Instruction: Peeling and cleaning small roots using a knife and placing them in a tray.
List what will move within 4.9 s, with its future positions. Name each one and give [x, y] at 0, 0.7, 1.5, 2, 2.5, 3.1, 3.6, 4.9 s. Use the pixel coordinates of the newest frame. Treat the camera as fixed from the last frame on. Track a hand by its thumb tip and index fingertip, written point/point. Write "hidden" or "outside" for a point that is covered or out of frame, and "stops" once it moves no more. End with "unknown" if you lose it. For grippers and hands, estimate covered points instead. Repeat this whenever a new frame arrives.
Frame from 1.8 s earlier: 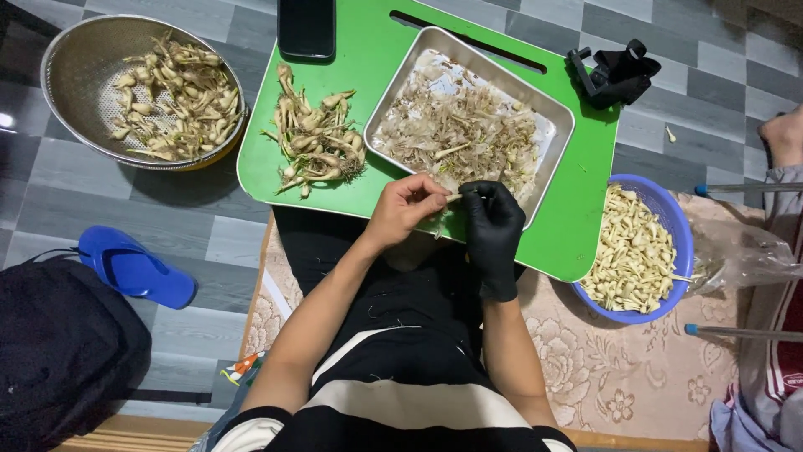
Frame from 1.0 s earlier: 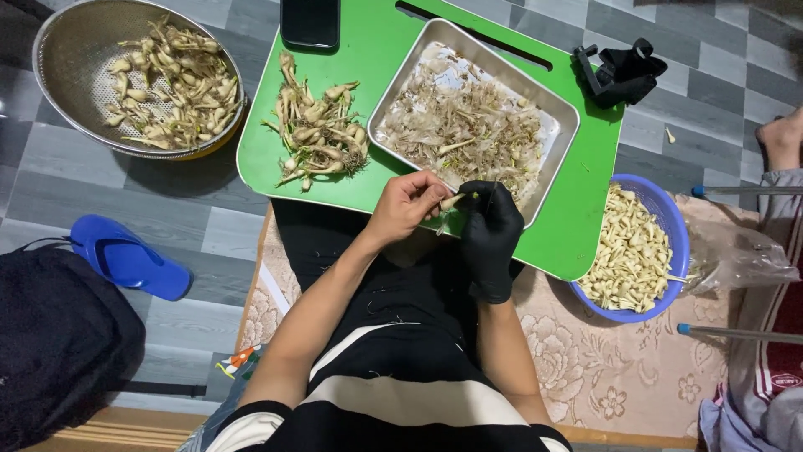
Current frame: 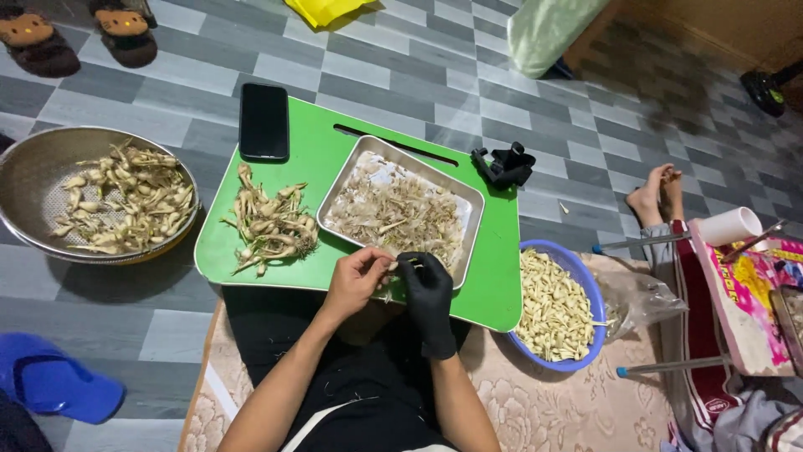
small pale root: [395, 264] [398, 268] [397, 266] [430, 258] [436, 252] [438, 254] [442, 268] hidden
left hand: [392, 261]/[396, 262] [396, 267]/[394, 266] [393, 259]/[391, 266] [393, 247]/[396, 255] [412, 246]/[406, 251] [428, 257]/[424, 254] [426, 270]/[425, 275] [390, 250]/[397, 259]
right hand: [398, 264]/[400, 261] [397, 271]/[398, 267] [391, 273]/[399, 266] [424, 258]/[432, 262] [440, 257]/[437, 255] [439, 259]/[440, 258] [440, 264]/[441, 269] [431, 265]/[420, 249]

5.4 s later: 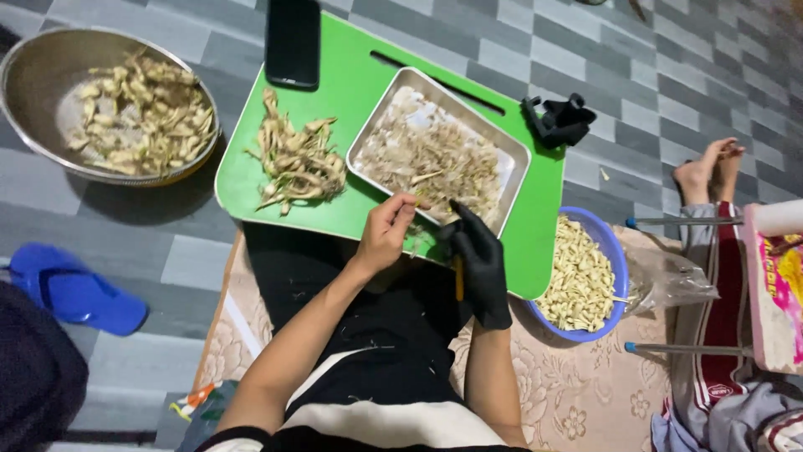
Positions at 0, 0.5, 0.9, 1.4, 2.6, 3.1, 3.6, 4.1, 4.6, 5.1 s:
yellow-handled knife: [457, 249] [427, 229] [425, 230] [428, 231] [425, 219] [426, 220] [446, 214] [469, 208] [479, 224] [494, 245]
small pale root: [424, 212] [422, 216] [423, 216] [420, 218] [424, 216] [425, 217] [448, 208] hidden hidden hidden
left hand: [413, 206]/[427, 210] [415, 218]/[417, 209] [415, 224]/[418, 213] [413, 224]/[417, 214] [413, 223]/[419, 226] [415, 222]/[426, 221] [417, 215]/[419, 214] [423, 216]/[421, 213] [428, 220]/[427, 219] [481, 256]/[481, 242]
right hand: [457, 235]/[456, 204] [433, 238]/[432, 198] [432, 245]/[430, 213] [428, 238]/[429, 211] [426, 228]/[430, 218] [425, 228]/[432, 223] [457, 212]/[465, 200] [475, 211]/[478, 184] [462, 217]/[462, 198] [472, 254]/[476, 252]

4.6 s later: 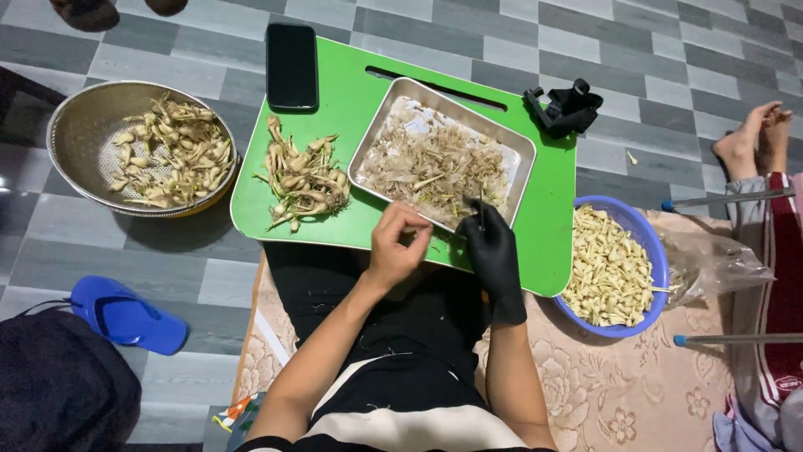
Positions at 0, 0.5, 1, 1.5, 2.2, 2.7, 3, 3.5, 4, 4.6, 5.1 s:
yellow-handled knife: [482, 226] [503, 246] [602, 282] [472, 214] [458, 220] [465, 219] [466, 221] [472, 225] [487, 226] [477, 226] [467, 232]
rectangular metal tray: [442, 159] [442, 159] [442, 159] [442, 159] [442, 159] [442, 159] [442, 159] [442, 159] [436, 162] [426, 172] [427, 171]
small pale root: hidden hidden hidden [437, 195] [430, 207] [437, 206] [443, 205] [456, 207] [470, 203] hidden hidden
left hand: [432, 226]/[429, 225] [484, 258]/[484, 244] [417, 186]/[411, 179] [431, 192]/[436, 195] [416, 201]/[423, 214] [434, 214]/[432, 207] [429, 212]/[430, 211] [430, 209]/[430, 211] [433, 199]/[422, 201] [423, 197]/[432, 191] [438, 228]/[431, 219]
right hand: [464, 221]/[463, 201] [481, 257]/[485, 254] [619, 243]/[616, 239] [446, 204]/[449, 188] [436, 207]/[441, 205] [442, 207]/[448, 204] [439, 208]/[444, 205] [449, 207]/[454, 206] [470, 203]/[472, 204] [453, 206]/[456, 212] [440, 222]/[443, 219]

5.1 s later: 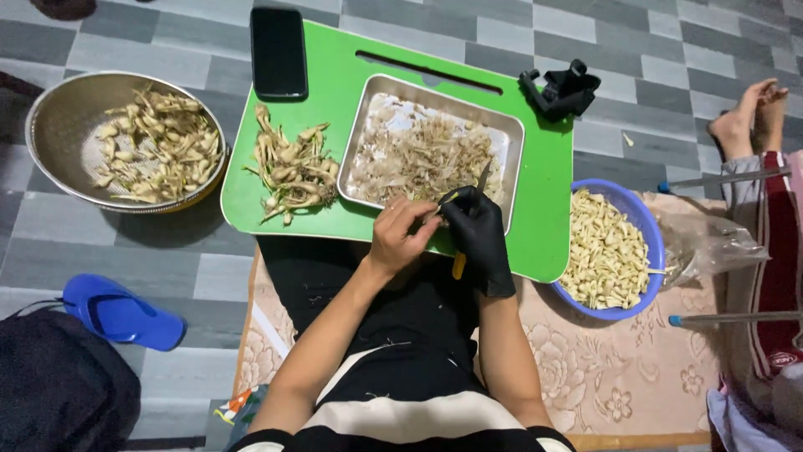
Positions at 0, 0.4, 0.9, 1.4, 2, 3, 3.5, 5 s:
yellow-handled knife: [473, 218] [459, 241] [448, 238] [437, 235] [434, 232] [432, 232] [459, 207] [445, 228]
small pale root: [444, 202] [426, 215] [423, 224] [423, 222] [421, 222] [422, 235] [428, 218] [418, 219]
left hand: [443, 216]/[436, 206] [431, 215]/[428, 203] [431, 229]/[427, 214] [429, 229]/[421, 221] [430, 228]/[420, 225] [432, 232]/[420, 235] [425, 224]/[424, 210] [415, 214]/[414, 207]
right hand: [444, 208]/[448, 205] [431, 229]/[430, 230] [437, 245]/[434, 205] [439, 248]/[436, 218] [434, 248]/[433, 218] [431, 239]/[438, 230] [455, 212]/[466, 204] [422, 230]/[423, 236]

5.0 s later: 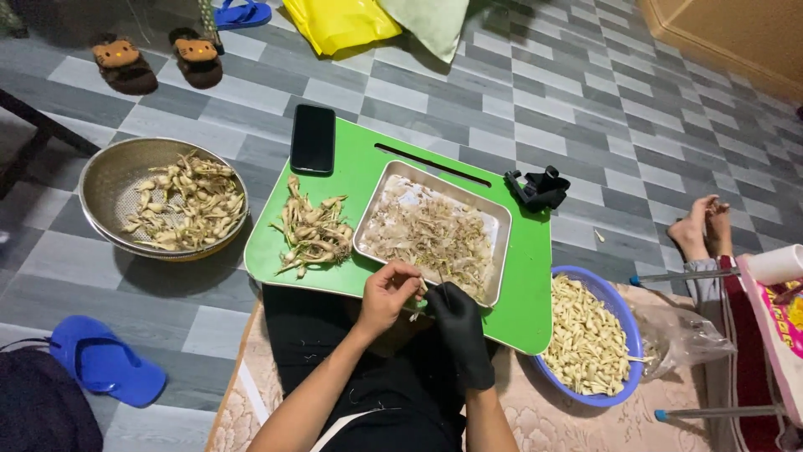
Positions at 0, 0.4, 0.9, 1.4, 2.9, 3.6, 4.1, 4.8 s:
yellow-handled knife: [445, 294] [452, 294] [471, 289] [492, 282] [472, 283] [474, 288] [490, 271] hidden
left hand: [420, 280]/[419, 274] [419, 278]/[420, 275] [427, 274]/[424, 274] [438, 241]/[430, 248] [443, 247]/[443, 241] [413, 237]/[432, 237] [455, 262]/[452, 252] [445, 248]/[447, 248]
right hand: [426, 295]/[426, 300] [428, 296]/[432, 300] [433, 291]/[436, 296] [477, 258]/[471, 264] [451, 264]/[455, 275] [451, 271]/[456, 280] [460, 265]/[466, 273] [463, 274]/[464, 244]

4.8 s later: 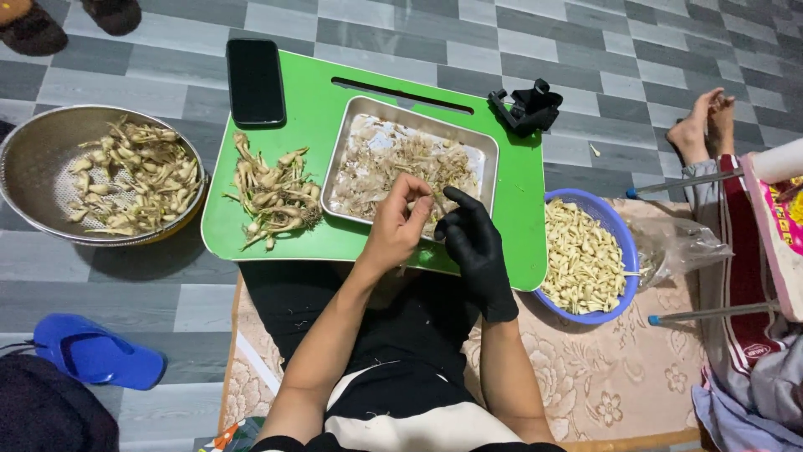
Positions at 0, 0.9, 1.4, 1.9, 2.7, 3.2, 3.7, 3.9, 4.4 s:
yellow-handled knife: hidden hidden hidden [449, 212] [545, 216] [599, 219] [530, 244] [505, 231] [441, 198]
small pale root: [434, 206] [438, 212] [436, 213] [441, 216] [452, 212] hidden hidden hidden hidden
clump of unpeeled roots: hidden hidden hidden hidden hidden [281, 210] [289, 194] [349, 172] [420, 171]
left hand: [428, 198]/[430, 197] [434, 216]/[437, 211] [437, 217]/[437, 217] [442, 220]/[441, 216] [454, 217]/[455, 197] [297, 213]/[286, 203] [282, 194]/[277, 187] [342, 180]/[336, 159] [406, 181]/[411, 161]
right hand: [450, 225]/[449, 191] [443, 228]/[445, 204] [442, 225]/[448, 216] [449, 217]/[459, 219] [462, 211]/[473, 184] [583, 218]/[592, 207] [524, 212]/[528, 191] [451, 209]/[449, 183] [402, 188]/[432, 147]

